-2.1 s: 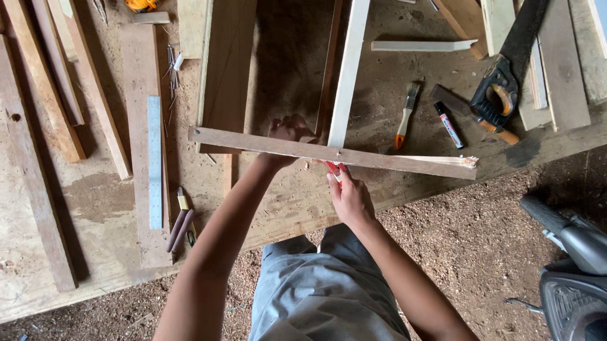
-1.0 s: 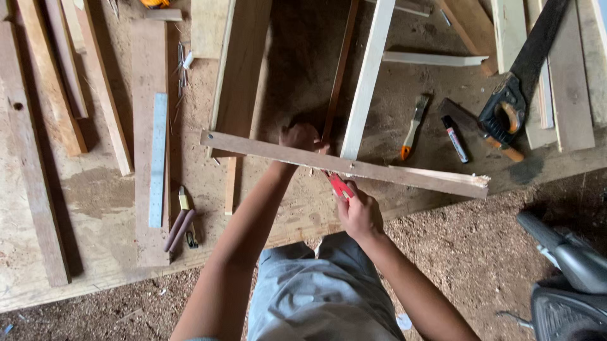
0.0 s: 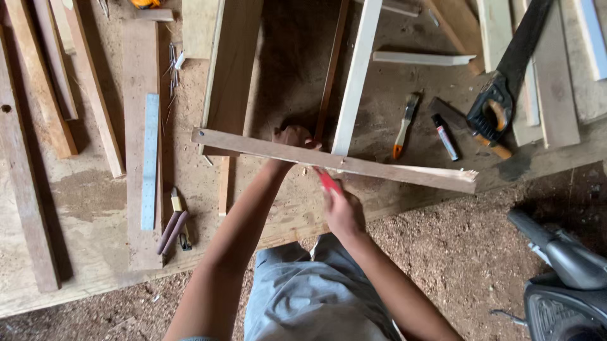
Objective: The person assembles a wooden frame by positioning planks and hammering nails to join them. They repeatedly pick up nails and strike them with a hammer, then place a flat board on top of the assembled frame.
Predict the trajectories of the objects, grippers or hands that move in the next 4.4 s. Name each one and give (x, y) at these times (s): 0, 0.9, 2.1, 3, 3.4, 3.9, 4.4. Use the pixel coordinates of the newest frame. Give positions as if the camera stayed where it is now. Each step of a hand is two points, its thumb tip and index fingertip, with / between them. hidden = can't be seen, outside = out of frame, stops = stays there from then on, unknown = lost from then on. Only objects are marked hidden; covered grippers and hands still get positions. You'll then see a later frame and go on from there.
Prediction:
red claw hammer: (330, 185) (335, 186) (350, 184) (366, 194) (356, 196) (374, 191) (365, 174)
right hand: (326, 187)/(326, 184) (327, 191)/(329, 186) (332, 175)/(333, 167) (337, 187)/(338, 184) (329, 191)/(334, 191) (355, 169)/(352, 166) (351, 174)/(350, 168)

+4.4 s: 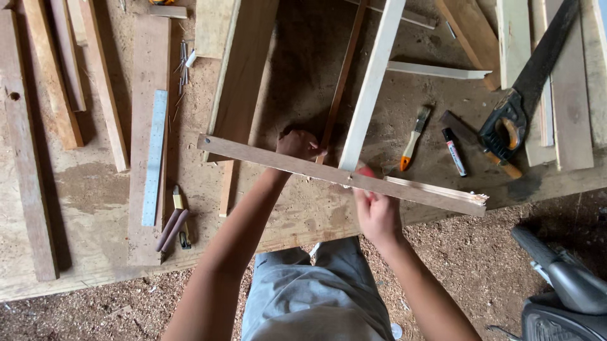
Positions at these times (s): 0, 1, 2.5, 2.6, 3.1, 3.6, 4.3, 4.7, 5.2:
red claw hammer: (372, 185) (363, 171) (348, 189) (345, 188) (344, 185) (340, 186) (334, 185) (342, 201) (347, 198)
wooden frame with plywood panel: (315, 97) (316, 95) (313, 84) (315, 83) (315, 88) (320, 91) stops
left hand: (325, 152)/(317, 149) (326, 150)/(316, 148) (309, 166)/(304, 153) (313, 177)/(308, 160) (313, 148)/(307, 147) (322, 153)/(311, 152) (321, 153)/(311, 150) (321, 153)/(310, 147) (316, 149)/(306, 149)
right hand: (357, 185)/(357, 178) (344, 178)/(342, 166) (342, 196)/(345, 186) (339, 194)/(341, 184) stops

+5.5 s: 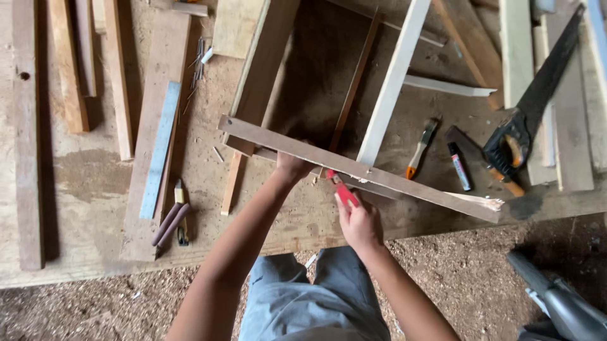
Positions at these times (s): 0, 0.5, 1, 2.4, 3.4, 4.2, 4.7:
red claw hammer: (346, 194) (337, 192) (353, 204) (364, 235) (367, 240) (350, 231) (333, 237)
wooden frame with plywood panel: (335, 93) (335, 95) (334, 96) (325, 97) (294, 90) (325, 99) (324, 104)
left hand: (319, 152)/(310, 154) (319, 155)/(310, 157) (316, 154)/(308, 156) (331, 177)/(324, 168) (315, 168)/(318, 164) (324, 160)/(321, 159) (329, 162)/(321, 161)
right hand: (337, 197)/(338, 190) (339, 202)/(343, 196) (340, 201)/(343, 195) (354, 208)/(352, 216) (356, 209)/(354, 214) (345, 203)/(339, 210) (340, 197)/(331, 211)

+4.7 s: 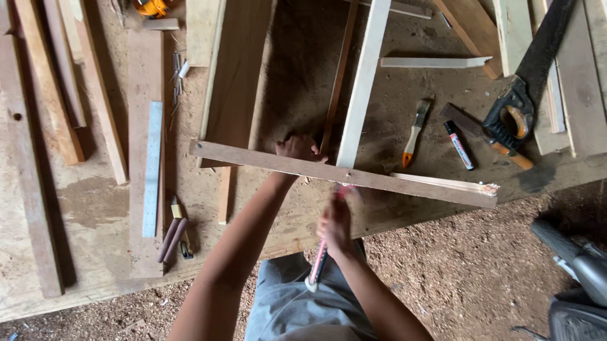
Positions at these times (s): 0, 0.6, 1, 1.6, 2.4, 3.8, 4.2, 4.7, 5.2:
red claw hammer: (329, 232) (335, 200) (359, 212) (360, 197) (352, 191) (349, 202) (331, 195) (341, 189) (379, 225)
wooden frame with plywood panel: (309, 97) (316, 97) (315, 98) (315, 96) (321, 92) (320, 94) (325, 98) (318, 89) (316, 88)
left hand: (321, 156)/(312, 155) (326, 158)/(315, 159) (325, 161)/(315, 157) (327, 160)/(317, 157) (329, 159)/(313, 151) (326, 157)/(308, 144) (324, 153)/(310, 148) (317, 145)/(308, 142) (321, 159)/(321, 153)
right hand: (333, 191)/(325, 206) (325, 204)/(328, 195) (334, 205)/(336, 201) (347, 198)/(351, 206) (338, 191)/(340, 186) (335, 195)/(338, 192) (331, 189)/(336, 186) (329, 191)/(333, 188) (364, 192)/(365, 204)

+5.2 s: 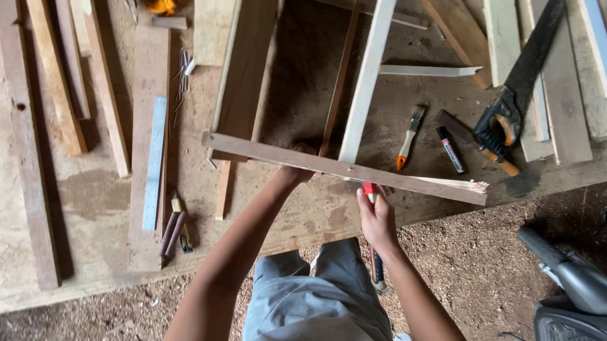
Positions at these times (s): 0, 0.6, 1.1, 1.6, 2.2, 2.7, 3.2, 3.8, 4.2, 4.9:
red claw hammer: (374, 224) (367, 226) (356, 226) (324, 228) (327, 233) (319, 229) (318, 231) (312, 231) (323, 232) (346, 204)
wooden frame with plywood panel: (313, 93) (294, 90) (313, 95) (312, 100) (319, 104) (321, 100) (323, 103) (322, 105) (318, 109) (319, 94)
left hand: (316, 161)/(317, 156) (309, 142)/(321, 152) (328, 152)/(315, 143) (329, 151)/(319, 148) (329, 153)/(320, 149) (330, 152)/(321, 148) (328, 154)/(320, 149) (330, 156)/(321, 151) (326, 155)/(318, 152) (323, 151)/(314, 146)
right hand: (360, 193)/(360, 204) (352, 194)/(352, 207) (346, 194)/(342, 205) (332, 195)/(325, 206) (340, 203)/(331, 217) (332, 191)/(324, 207) (339, 191)/(322, 202) (326, 197)/(317, 207) (325, 188)/(319, 196) (333, 193)/(333, 191)

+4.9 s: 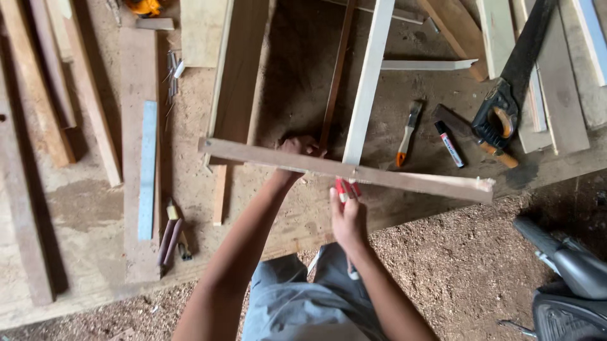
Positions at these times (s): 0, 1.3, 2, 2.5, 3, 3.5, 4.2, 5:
red claw hammer: (347, 204) (329, 180) (338, 181) (357, 170) (366, 142) stops
wooden frame with plywood panel: (315, 95) (306, 90) (309, 83) (325, 64) (324, 83) (352, 85) (370, 118) (376, 23)
left hand: (321, 152)/(312, 147) (291, 172)/(301, 163) (289, 169)/(309, 155) (319, 202)/(325, 186) (308, 205)/(309, 190) (258, 196)/(257, 183) (192, 165)/(204, 147) (257, 146)/(246, 108)
right hand: (333, 194)/(333, 191) (323, 187)/(325, 182) (333, 184)/(336, 177) (347, 157)/(365, 141) (343, 144)/(359, 133) (243, 214)/(267, 174) (260, 166)/(331, 126) (471, 102)/(432, 114)

